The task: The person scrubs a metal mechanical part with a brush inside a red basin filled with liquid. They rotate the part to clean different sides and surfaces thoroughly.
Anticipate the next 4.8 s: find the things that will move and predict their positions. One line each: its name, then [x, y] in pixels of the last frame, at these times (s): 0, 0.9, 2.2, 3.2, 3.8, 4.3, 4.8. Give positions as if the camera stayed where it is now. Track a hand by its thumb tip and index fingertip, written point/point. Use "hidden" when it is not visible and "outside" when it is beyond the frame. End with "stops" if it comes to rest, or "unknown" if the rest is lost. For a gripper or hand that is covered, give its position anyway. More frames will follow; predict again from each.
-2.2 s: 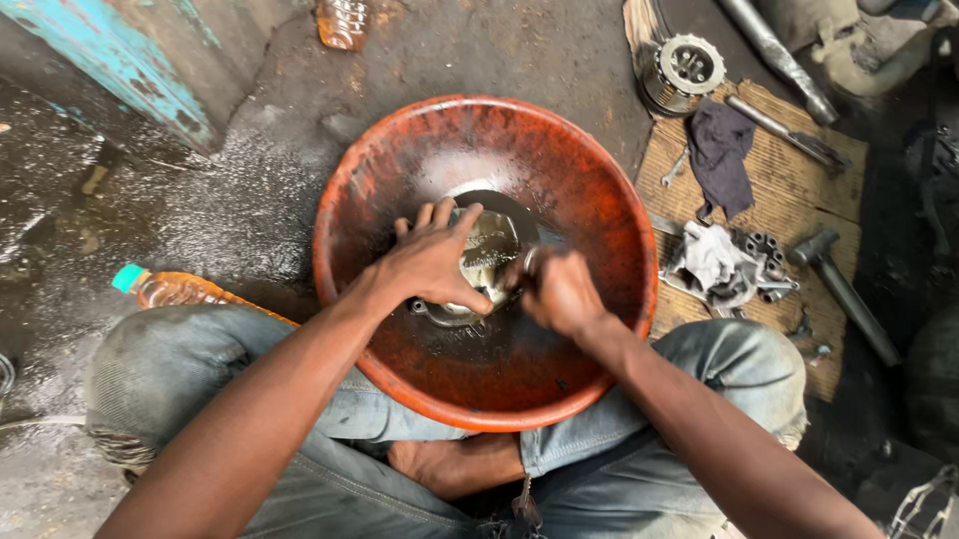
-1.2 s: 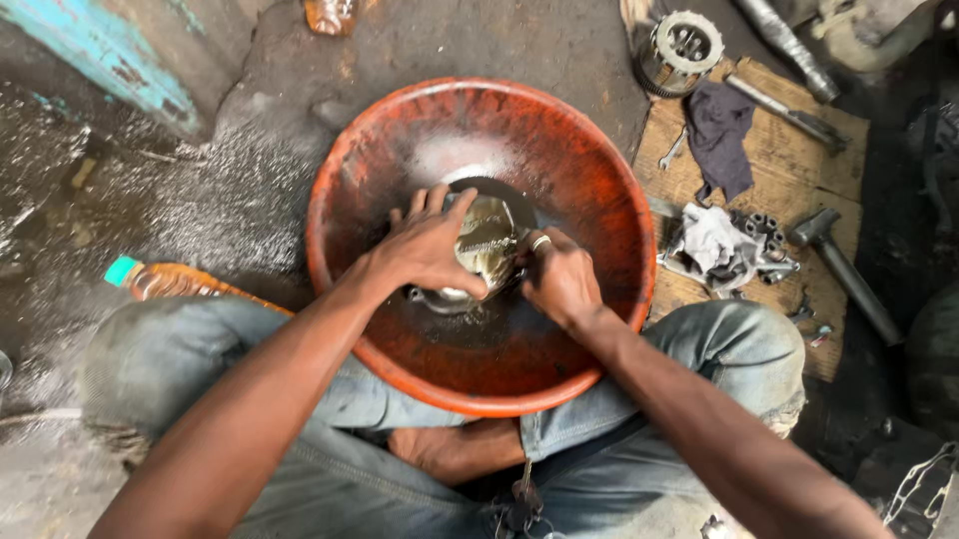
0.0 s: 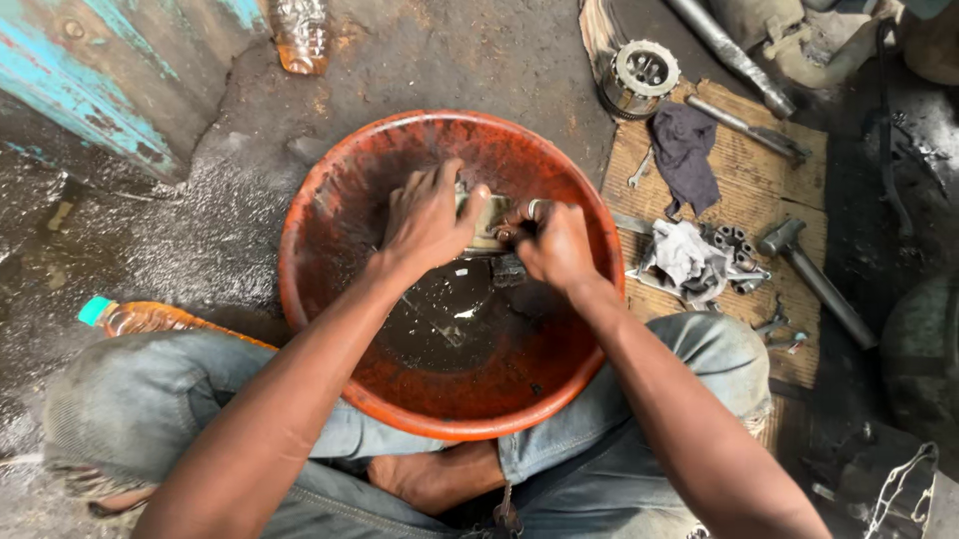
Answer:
small dark scrubbing brush: [515, 229] [519, 214] [520, 217] [539, 226] [531, 229] [531, 221] [532, 220]
left hand: [483, 193]/[458, 161] [475, 257]/[459, 179] [484, 257]/[463, 184] [479, 255]/[459, 186] [474, 259]/[456, 184] stops
right hand: [531, 236]/[516, 226] [529, 224]/[517, 220] [533, 220]/[521, 214] [533, 221]/[529, 220] [524, 220]/[524, 228] [521, 215]/[523, 217] [527, 221]/[522, 220]

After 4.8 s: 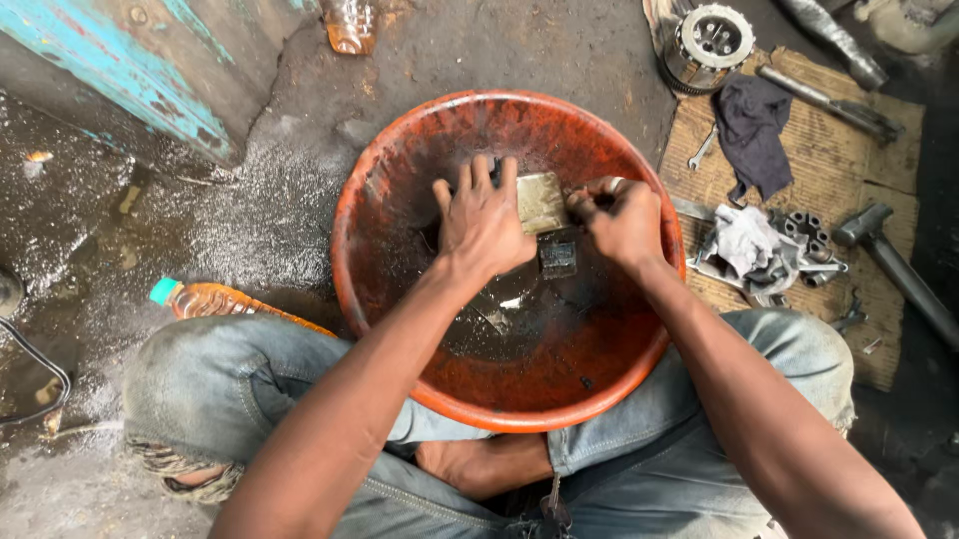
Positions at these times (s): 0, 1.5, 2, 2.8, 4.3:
metal engine cover: [532, 208] [486, 218] [482, 233] [499, 219] [503, 231]
small dark scrubbing brush: [581, 205] hidden hidden [530, 222] [524, 229]
left hand: [513, 246]/[503, 164] [475, 242]/[433, 177] [439, 301]/[444, 185] [519, 263]/[496, 181] [515, 283]/[507, 194]
right hand: [577, 207]/[571, 205] [569, 229]/[563, 214] [565, 235]/[568, 226] [532, 227]/[529, 219] [524, 229]/[526, 225]

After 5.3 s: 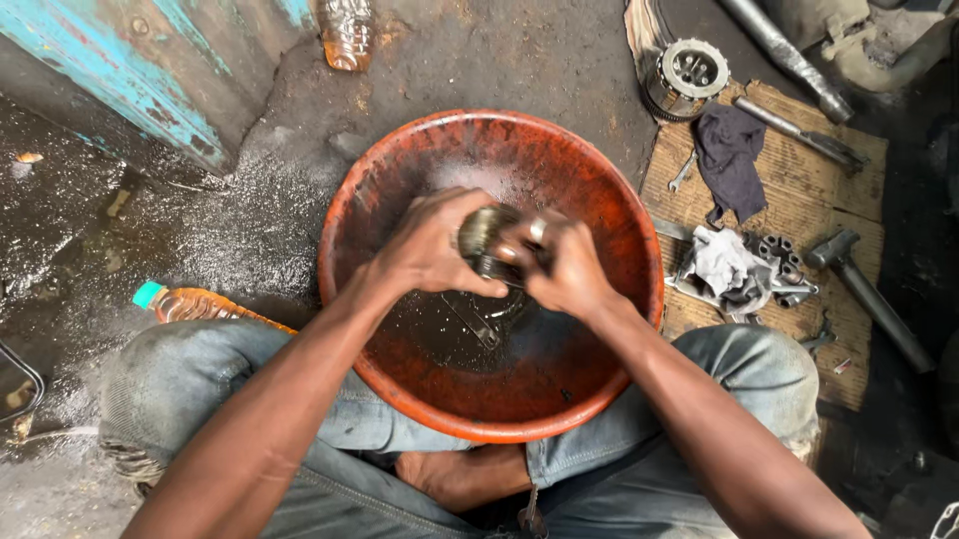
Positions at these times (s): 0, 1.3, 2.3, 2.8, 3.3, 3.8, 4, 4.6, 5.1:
small dark scrubbing brush: [512, 250] [556, 236] [527, 230] [529, 245] [525, 248] [501, 245] [511, 250] [507, 250] [540, 243]
left hand: [500, 288]/[493, 213] [474, 284]/[465, 214] [470, 299]/[468, 217] [489, 283]/[469, 213] [484, 293]/[474, 217] [490, 296]/[484, 199] [494, 300]/[492, 219] [484, 284]/[473, 210] [487, 273]/[469, 201]
right hand: [506, 248]/[502, 242] [562, 244]/[546, 237] [535, 241]/[532, 237] [516, 256]/[501, 235] [513, 249]/[504, 235] [526, 263]/[498, 249] [532, 263]/[492, 241] [545, 261]/[506, 238] [549, 267]/[517, 238]

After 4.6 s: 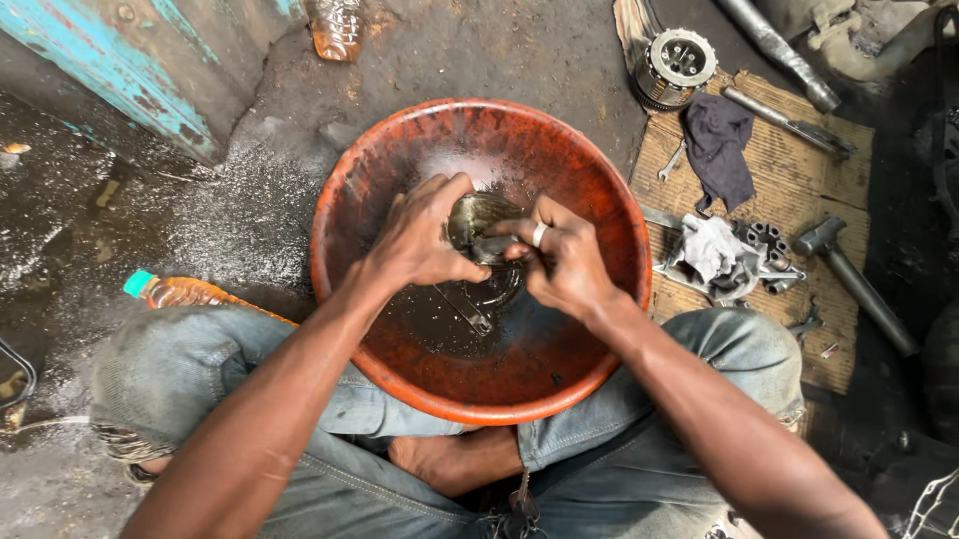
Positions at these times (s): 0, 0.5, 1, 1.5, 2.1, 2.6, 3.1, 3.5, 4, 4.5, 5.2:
metal engine cover: [481, 226] [483, 220] [475, 219] [477, 250] [471, 217] [480, 221] [483, 224] [478, 223] [470, 220] [469, 241] [469, 228]
small dark scrubbing brush: [502, 240] [534, 232] [505, 233] [504, 201] [479, 201] [500, 236] [498, 239] [526, 241] [517, 225] [528, 197] [498, 218]
left hand: [479, 274]/[468, 201] [482, 263]/[464, 192] [468, 260]/[454, 195] [450, 292]/[475, 213] [466, 265]/[488, 171] [475, 263]/[494, 177] [473, 265]/[499, 185] [466, 255]/[485, 176] [457, 267]/[453, 175] [455, 239]/[462, 190] [471, 269]/[457, 187]
right hand: [540, 250]/[501, 227] [544, 256]/[512, 228] [535, 254]/[500, 220] [530, 217]/[531, 207] [481, 221]/[493, 199] [489, 255]/[487, 230] [492, 254]/[486, 228] [530, 249]/[508, 235] [531, 225]/[515, 212] [533, 208]/[531, 201] [495, 226]/[511, 216]

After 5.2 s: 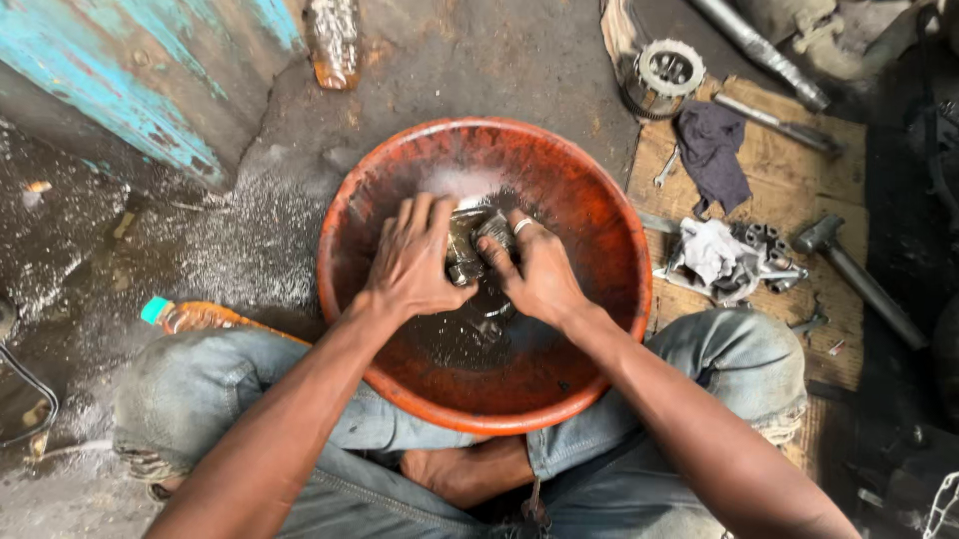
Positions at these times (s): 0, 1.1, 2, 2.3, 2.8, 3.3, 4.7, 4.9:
small dark scrubbing brush: [493, 234] [513, 232] [498, 241] [512, 249] [524, 239] [487, 255] [513, 246] [499, 259]
left hand: [469, 284]/[452, 205] [478, 273]/[452, 213] [481, 277]/[459, 218] [481, 284]/[461, 222] [474, 285]/[460, 215] [466, 286]/[456, 225] [475, 276]/[449, 217] [479, 275]/[449, 218]
right hand: [491, 241]/[506, 231] [506, 232]/[505, 222] [502, 231]/[492, 221] [536, 255]/[505, 236] [523, 254]/[496, 235] [527, 277]/[496, 251] [508, 264]/[511, 243] [504, 278]/[507, 252]

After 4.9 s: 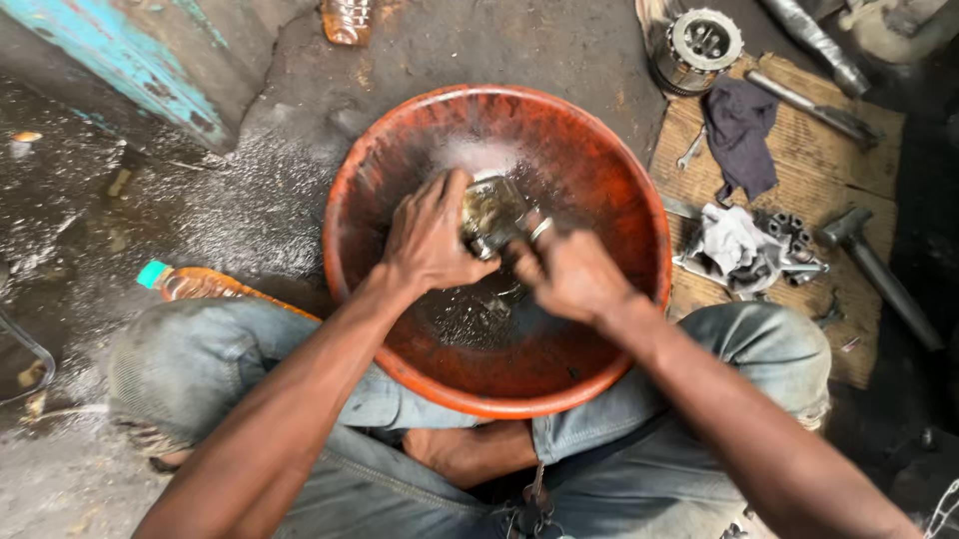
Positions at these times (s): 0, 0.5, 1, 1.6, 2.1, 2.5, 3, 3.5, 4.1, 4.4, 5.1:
metal engine cover: [491, 214] [487, 215] [488, 214] [488, 234] [475, 209] [478, 203] [481, 214] [487, 218] [484, 214] [474, 211] [488, 218]
small dark scrubbing brush: [515, 235] [530, 223] [502, 244] [522, 171] [501, 209] [491, 216] [510, 206] [540, 219] [505, 218] [486, 217] [539, 201]
left hand: [493, 251]/[465, 188] [484, 256]/[459, 190] [488, 254]/[463, 190] [464, 283]/[475, 199] [474, 245]/[465, 171] [472, 240]/[463, 173] [471, 256]/[466, 182] [474, 252]/[474, 180] [477, 248]/[478, 184] [480, 241]/[477, 182] [476, 259]/[475, 181]
right hand: [521, 255]/[524, 228] [527, 245]/[534, 225] [519, 259]/[526, 241] [530, 184]/[542, 177] [496, 223]/[509, 211] [489, 225]/[503, 209] [493, 219]/[500, 200] [549, 247]/[523, 213] [536, 242]/[507, 216] [513, 237]/[487, 213] [524, 201]/[532, 182]

